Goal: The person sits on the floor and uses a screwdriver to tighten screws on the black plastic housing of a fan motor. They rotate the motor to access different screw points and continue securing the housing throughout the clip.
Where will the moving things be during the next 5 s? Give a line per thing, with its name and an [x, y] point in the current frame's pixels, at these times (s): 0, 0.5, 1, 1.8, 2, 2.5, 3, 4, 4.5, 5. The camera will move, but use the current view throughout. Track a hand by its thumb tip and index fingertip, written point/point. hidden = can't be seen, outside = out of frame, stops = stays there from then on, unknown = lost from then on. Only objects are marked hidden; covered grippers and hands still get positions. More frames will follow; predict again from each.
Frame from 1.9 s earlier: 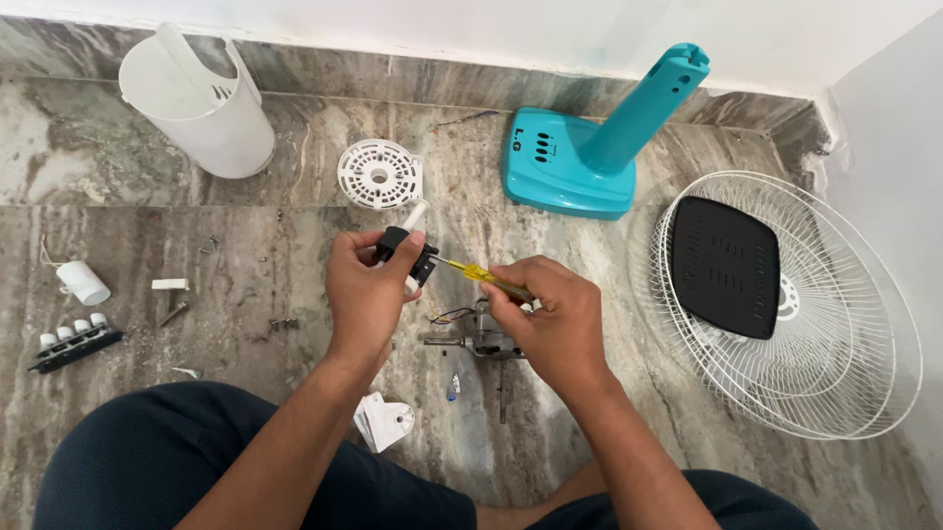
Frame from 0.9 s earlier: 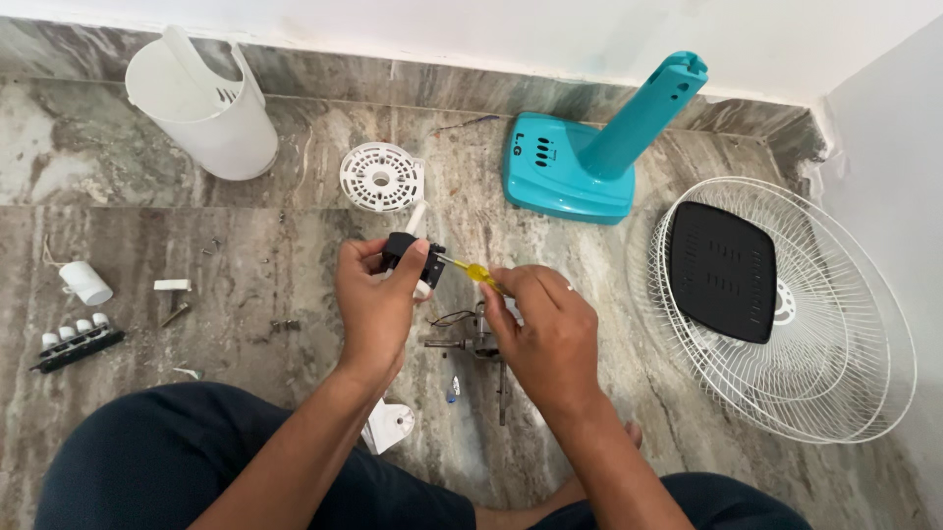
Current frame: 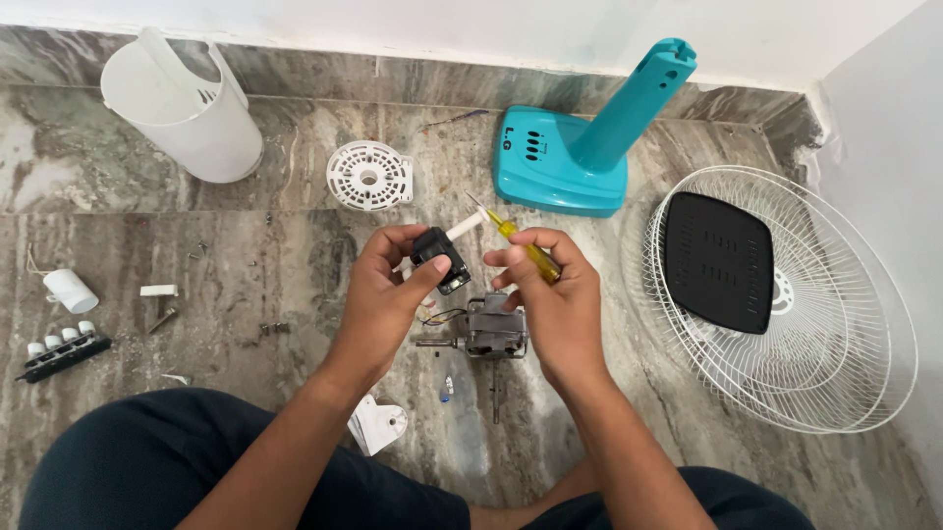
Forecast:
yellow-handled screwdriver: [516, 237] [504, 242] [462, 239] [541, 264] [526, 261] [520, 260] [513, 263] [508, 267] [527, 254] [549, 242]
black gearbox housing with white crank wheel: [436, 264] [436, 261] [386, 226] [471, 279] [469, 281] [463, 271] [469, 282] [464, 278] [465, 276] [461, 268]
black gearbox cover with white knob shaft: [445, 243] [452, 244] [398, 209] [488, 267] [486, 271] [481, 264] [487, 274] [480, 269] [497, 251] [517, 232]
left hand: [442, 261]/[429, 232] [450, 267]/[433, 234] [408, 226]/[380, 199] [476, 282]/[472, 257] [475, 292]/[472, 263] [464, 286]/[465, 251] [458, 285]/[475, 253] [453, 282]/[468, 246] [443, 270]/[461, 241] [464, 287]/[454, 240]
right hand: [511, 253]/[511, 242] [480, 277]/[506, 246] [445, 260]/[456, 233] [515, 277]/[527, 252] [494, 299]/[513, 258] [483, 302]/[504, 251] [493, 287]/[502, 262] [480, 313]/[497, 263] [504, 290]/[520, 248] [519, 273]/[542, 232]

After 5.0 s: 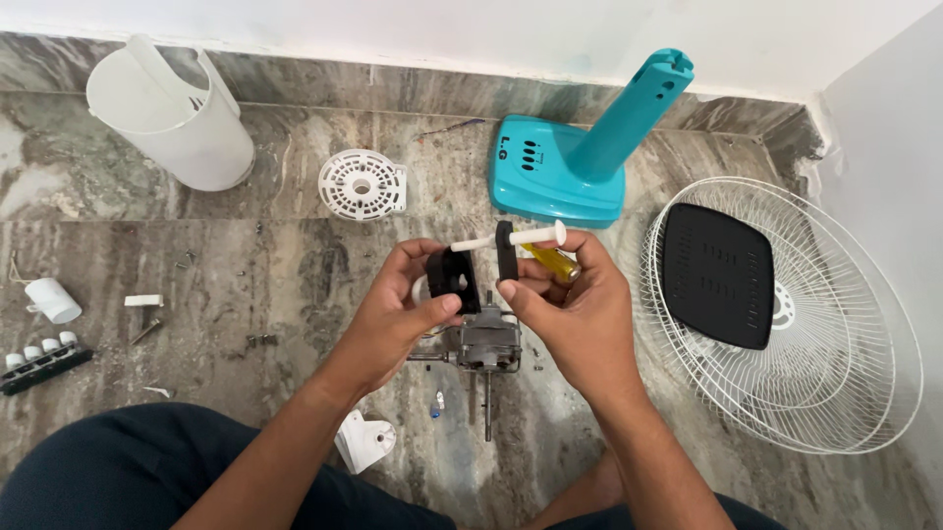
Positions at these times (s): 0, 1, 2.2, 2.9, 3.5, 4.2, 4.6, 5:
yellow-handled screwdriver: [539, 255] [532, 261] [563, 261] [549, 259] [534, 256] [528, 262] [528, 261] [512, 270]
black gearbox cover with white knob shaft: [507, 244] [498, 255] [541, 248] [527, 246] [503, 254] [495, 257] [494, 257] [480, 266]
left hand: [453, 299]/[444, 251] [464, 328]/[449, 257] [462, 322]/[449, 238] [463, 306]/[439, 232] [468, 310]/[445, 237] stops
right hand: [508, 285]/[532, 244] [502, 296]/[524, 254] [565, 283]/[558, 254] [538, 286]/[548, 254] [502, 297]/[527, 255] [492, 301]/[520, 260] [490, 302]/[519, 256] [475, 309]/[501, 266]

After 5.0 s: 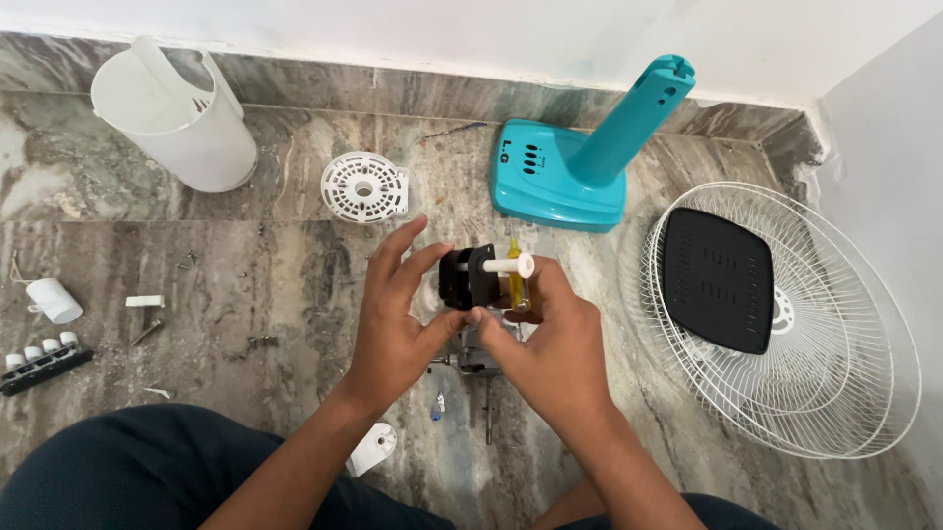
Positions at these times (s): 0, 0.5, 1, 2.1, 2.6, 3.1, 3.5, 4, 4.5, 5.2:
yellow-handled screwdriver: [516, 274] [503, 292] [502, 302] [565, 250] [542, 300] [518, 305] [528, 285] [511, 251] [515, 263] [502, 275]
black gearbox housing with white crank wheel: [458, 278] [452, 285] [458, 300] [469, 298] [449, 290] [446, 298] [449, 292] [439, 268] [461, 281] [465, 304]
black gearbox cover with white knob shaft: [483, 269] [475, 276] [471, 284] [478, 279] [456, 275] [452, 283] [447, 276] [427, 254] [457, 260] [478, 286]
grey metal fan motor: [480, 349] [480, 349] [480, 349] [480, 349] [480, 349] [477, 342] [481, 326] [443, 310] [439, 314] [474, 328]
left hand: [475, 315]/[448, 247] [470, 316]/[443, 254] [470, 324]/[461, 267] [489, 324]/[472, 262] [470, 306]/[448, 257] [470, 307]/[443, 271] [462, 290]/[436, 267] [428, 256]/[431, 249] [462, 285]/[451, 248] [490, 326]/[475, 268]
right hand: [479, 313]/[505, 269] [477, 319]/[489, 284] [474, 327]/[481, 295] [555, 265]/[560, 241] [504, 315]/[536, 293] [482, 356]/[510, 300] [484, 340]/[525, 281] [474, 331]/[505, 266] [469, 341]/[502, 288] [476, 347]/[504, 289]

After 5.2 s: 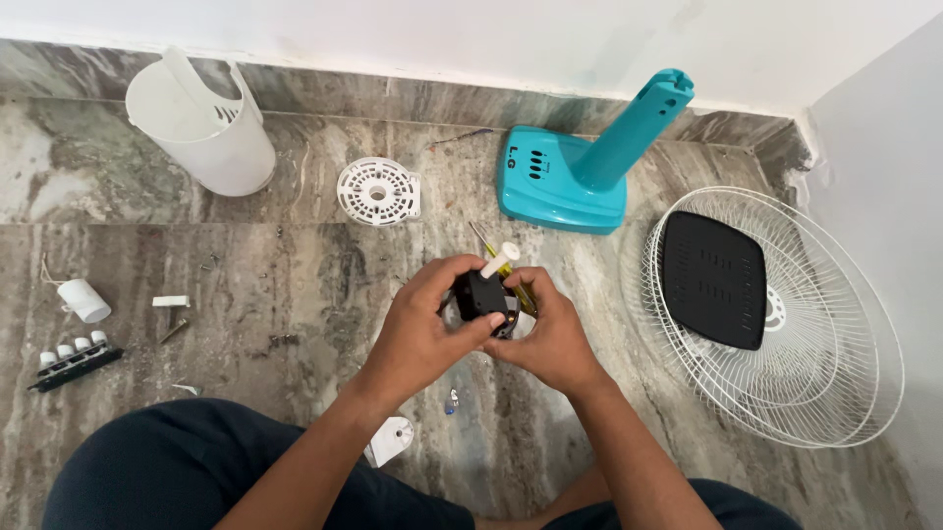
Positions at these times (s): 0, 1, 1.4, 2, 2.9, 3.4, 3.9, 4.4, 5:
yellow-handled screwdriver: [507, 272] [508, 279] [502, 270] [518, 288] [522, 275] [533, 278] [534, 279] [544, 286] [542, 290]
black gearbox housing with white crank wheel: [474, 299] [469, 288] [476, 302] [488, 313] [504, 300] [510, 301] [505, 293] [508, 286] [505, 282]
black gearbox cover with white knob shaft: [486, 281] [485, 275] [496, 289] [500, 293] [509, 281] [515, 281] [505, 270] stops
left hand: [498, 319]/[484, 265] [481, 318]/[481, 252] [492, 334]/[502, 272] [473, 357]/[506, 272] [491, 352]/[498, 264] [493, 346]/[503, 265] [481, 317]/[481, 257] [476, 299]/[485, 259] [514, 339]/[475, 263]
right hand: [483, 341]/[509, 286] [477, 348]/[505, 288] [483, 349]/[492, 286] [506, 356]/[508, 282] [507, 351]/[513, 277] [514, 342]/[515, 275] [510, 332]/[517, 272] [519, 322]/[518, 290] [518, 322]/[529, 303]

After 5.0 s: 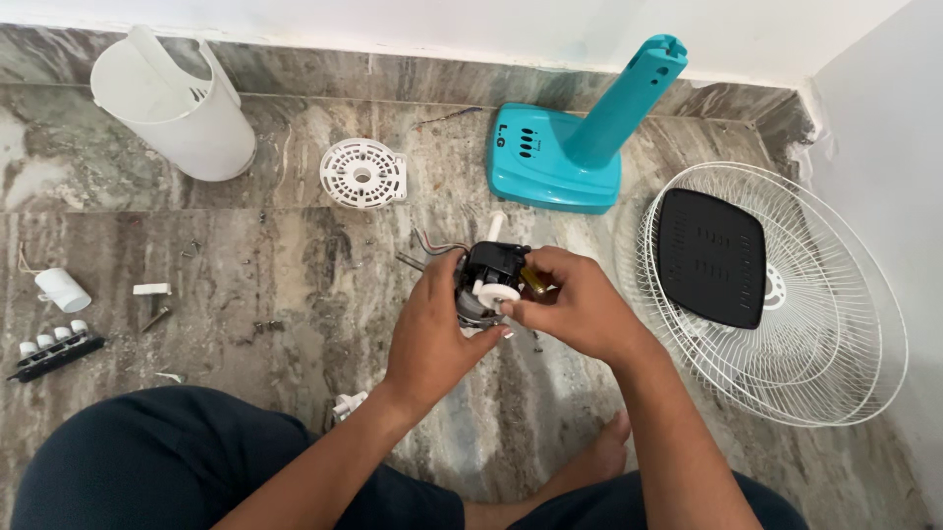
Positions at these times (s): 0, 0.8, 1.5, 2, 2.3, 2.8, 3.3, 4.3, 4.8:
yellow-handled screwdriver: [533, 277] [520, 271] [566, 235] [523, 267] [534, 270] [526, 280] [525, 265] [535, 257] [522, 267]
black gearbox housing with white crank wheel: [495, 269] [491, 290] [494, 286] [502, 284] [509, 285] [495, 290] [498, 273] [506, 270] [494, 281]
black gearbox cover with white knob shaft: [495, 250] [484, 269] [485, 265] [496, 268] [500, 269] [483, 277] [501, 258] [511, 255] [494, 267]
left hand: [505, 327]/[463, 250] [476, 338]/[466, 236] [471, 338]/[466, 230] [501, 342]/[446, 227] [509, 334]/[439, 224] [486, 337]/[469, 268] [511, 337]/[474, 250] [505, 355]/[483, 260] [480, 330]/[479, 237]
right hand: [509, 310]/[520, 290] [518, 326]/[510, 266] [562, 255]/[574, 236] [489, 307]/[500, 257] [493, 307]/[511, 264] [483, 321]/[480, 266] [482, 277]/[516, 262] [479, 271]/[532, 278] [468, 300]/[508, 277]

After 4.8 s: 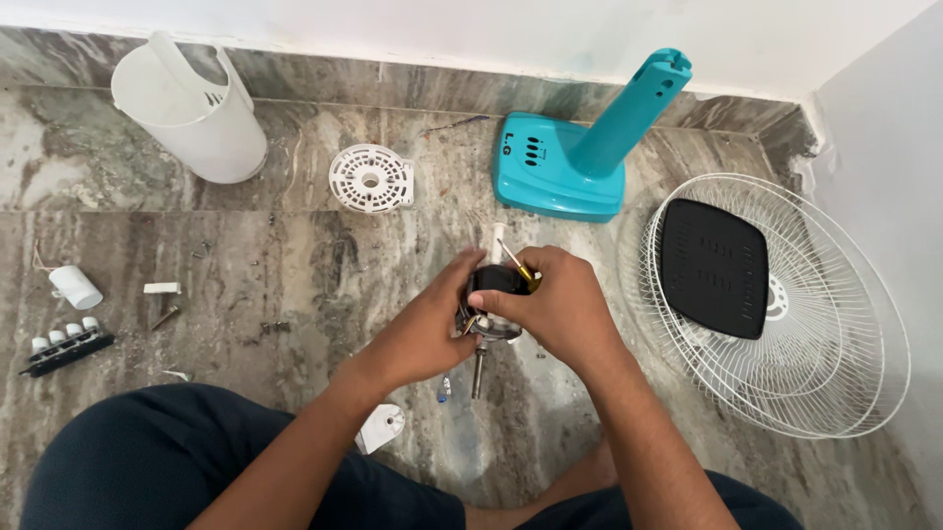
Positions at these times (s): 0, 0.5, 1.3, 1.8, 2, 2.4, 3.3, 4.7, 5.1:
yellow-handled screwdriver: [526, 274] [532, 276] [552, 272] [547, 271] [543, 271] [544, 272] [528, 283] [557, 278] [551, 290]
black gearbox housing with white crank wheel: [498, 287] [499, 295] [507, 289] [487, 273] [478, 269] [478, 272] [465, 280] [497, 289] [504, 294]
black gearbox cover with white knob shaft: [498, 274] [494, 273] [504, 263] [492, 247] [486, 244] [487, 249] [477, 256] [507, 270] [510, 278]
grey metal fan motor: [488, 315] [484, 311] [489, 309] [476, 299] [472, 296] [476, 300] [466, 302] [478, 300] [477, 298]
left hand: [483, 336]/[484, 244] [504, 340]/[488, 246] [500, 336]/[506, 251] [479, 318]/[481, 233] [472, 312]/[474, 228] [464, 316]/[476, 233] [446, 312]/[460, 229] [479, 330]/[483, 241] [485, 332]/[482, 239]
right hand: [472, 305]/[512, 284] [493, 281]/[505, 279] [513, 270]/[507, 277] [518, 268]/[502, 270] [513, 276]/[498, 267] [512, 288]/[504, 277] [494, 310]/[478, 272] [526, 291]/[520, 284] [504, 326]/[517, 295]

